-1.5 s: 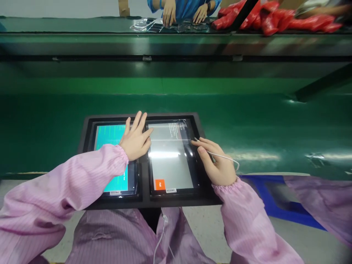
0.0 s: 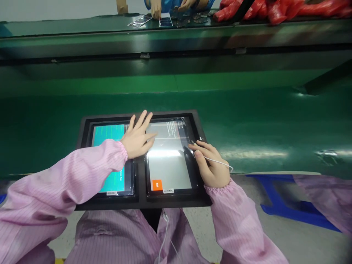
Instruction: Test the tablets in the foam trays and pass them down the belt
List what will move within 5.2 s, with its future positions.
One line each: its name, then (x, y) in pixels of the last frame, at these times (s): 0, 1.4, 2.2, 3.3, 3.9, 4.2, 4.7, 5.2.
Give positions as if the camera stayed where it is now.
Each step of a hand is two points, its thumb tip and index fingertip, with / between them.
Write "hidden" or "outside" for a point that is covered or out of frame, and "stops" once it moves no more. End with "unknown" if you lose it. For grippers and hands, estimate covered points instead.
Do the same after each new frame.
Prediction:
black foam tray: (142, 161) (208, 140) outside hidden hidden hidden hidden hidden
black tablet: (111, 158) (177, 136) (348, 104) hidden hidden hidden hidden hidden
black tablet: (169, 156) (245, 142) outside hidden hidden hidden hidden hidden
white earphone cable with yellow plug: (216, 161) outside (288, 169) (173, 103) (161, 104) (162, 104) (162, 103) (259, 128)
left hand: (152, 140)/(157, 136) (148, 148)/(144, 135) (202, 136)/(200, 140) (143, 99)/(146, 100) (140, 100)/(139, 101) (140, 100)/(139, 101) (140, 101)/(139, 101) (146, 109)/(143, 112)
right hand: (197, 152)/(188, 147) (273, 239)/(251, 208) (275, 148)/(281, 146) (154, 84)/(147, 102) (144, 94)/(143, 99) (145, 96)/(144, 100) (145, 95)/(144, 100) (243, 115)/(209, 121)

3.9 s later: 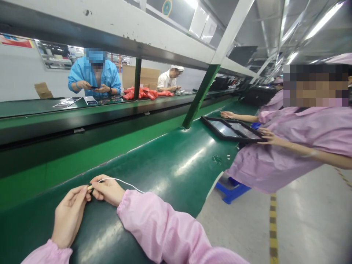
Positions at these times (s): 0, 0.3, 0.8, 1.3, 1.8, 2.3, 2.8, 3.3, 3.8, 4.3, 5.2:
black foam tray: (233, 129) (233, 129) (233, 129) (233, 129) (198, 161) (187, 174) outside outside outside outside outside
black tablet: (223, 129) (223, 129) (223, 129) (223, 129) (188, 166) (176, 183) outside outside outside outside outside
black tablet: (244, 130) (244, 130) (244, 130) (244, 130) (219, 151) (215, 163) hidden outside (149, 224) (158, 219) (178, 247)
white earphone cable with yellow plug: (114, 180) (115, 179) (115, 179) (192, 182) (300, 218) (258, 196) (155, 209) (156, 215) (182, 215) (188, 184) (214, 197)
left hand: (87, 189)/(87, 188) (87, 189)/(86, 187) (88, 190)/(86, 187) (98, 197)/(96, 197) (157, 165)/(142, 153) (149, 181)/(139, 163) outside outside outside unknown
right hand: (91, 183)/(91, 183) (92, 185)/(93, 184) (92, 185)/(93, 184) (178, 179)/(162, 185) (281, 207)/(266, 195) (236, 184)/(226, 179) (134, 215)/(133, 206) (132, 215)/(134, 207) (158, 192)/(163, 197) (166, 175)/(167, 181) (190, 189)/(170, 181)

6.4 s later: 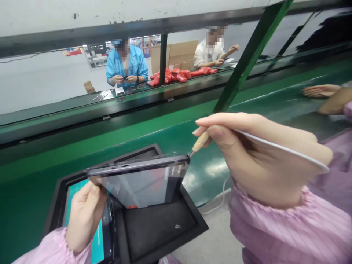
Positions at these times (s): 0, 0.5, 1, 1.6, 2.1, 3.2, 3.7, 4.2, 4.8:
black tablet: (142, 182) (144, 183) (149, 182) (150, 166) (151, 167) (141, 194) (141, 193) (146, 197) (149, 196)
white earphone cable with yellow plug: (269, 145) (239, 133) (215, 140) (181, 122) (177, 122) (170, 161) (166, 163) (160, 167) (160, 165)
left hand: (99, 183)/(107, 172) (98, 187)/(105, 177) (102, 185)/(108, 177) (135, 172)/(118, 143) unknown
right hand: (205, 133)/(197, 120) (190, 139)/(188, 145) (199, 141)/(194, 151) (174, 136)/(158, 136) (172, 137)/(159, 137) outside unknown

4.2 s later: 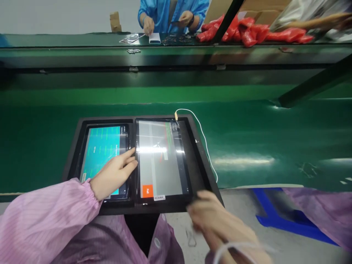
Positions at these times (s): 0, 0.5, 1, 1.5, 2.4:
white earphone cable with yellow plug: (202, 135) (195, 134) (199, 141) (202, 139) hidden
left hand: (138, 159)/(138, 147) (149, 202)/(140, 168) (151, 198)/(141, 164) (166, 200)/(154, 165) (145, 142)/(153, 135)
right hand: (195, 217)/(184, 224) (188, 176)/(183, 188) (191, 168)/(185, 176) (211, 169)/(199, 179) unknown

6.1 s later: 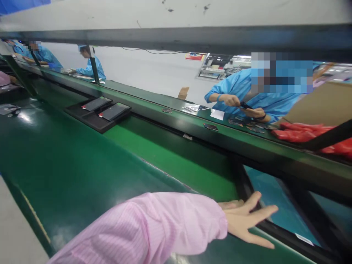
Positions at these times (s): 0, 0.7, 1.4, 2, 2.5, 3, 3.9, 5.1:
black foam tray: (297, 205) (331, 218) (331, 218) hidden hidden hidden hidden hidden
black tablet: (278, 205) (286, 198) (286, 198) hidden hidden hidden hidden hidden
black tablet: (334, 224) outside outside hidden hidden hidden hidden hidden
black foam tray: (99, 114) (107, 113) (116, 153) outside outside outside outside outside
black tablet: (96, 104) (107, 100) (116, 133) (133, 218) (133, 218) (135, 211) (128, 214) (128, 214)
black tablet: (114, 111) (117, 109) (150, 149) outside outside outside outside outside
left hand: (278, 248)/(276, 207) (112, 128)/(107, 129) (156, 221)/(151, 214) outside (134, 182)/(143, 178) (92, 212)/(105, 203) (129, 191)/(137, 181) (132, 200)/(137, 200)

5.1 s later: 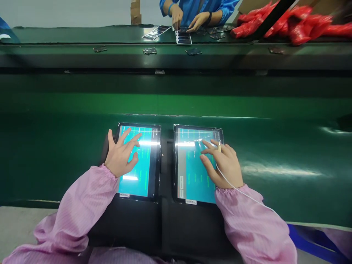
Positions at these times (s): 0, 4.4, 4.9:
white earphone cable with yellow plug: (238, 189) (263, 228) (209, 202)
black tablet: (137, 161) (125, 176) (128, 176)
black tablet: (198, 165) (197, 199) (190, 198)
left hand: (134, 151)/(138, 149) (105, 165)/(111, 157) (112, 153)/(117, 142)
right hand: (201, 155)/(201, 154) (229, 199)/(220, 186) (175, 181)/(175, 173)

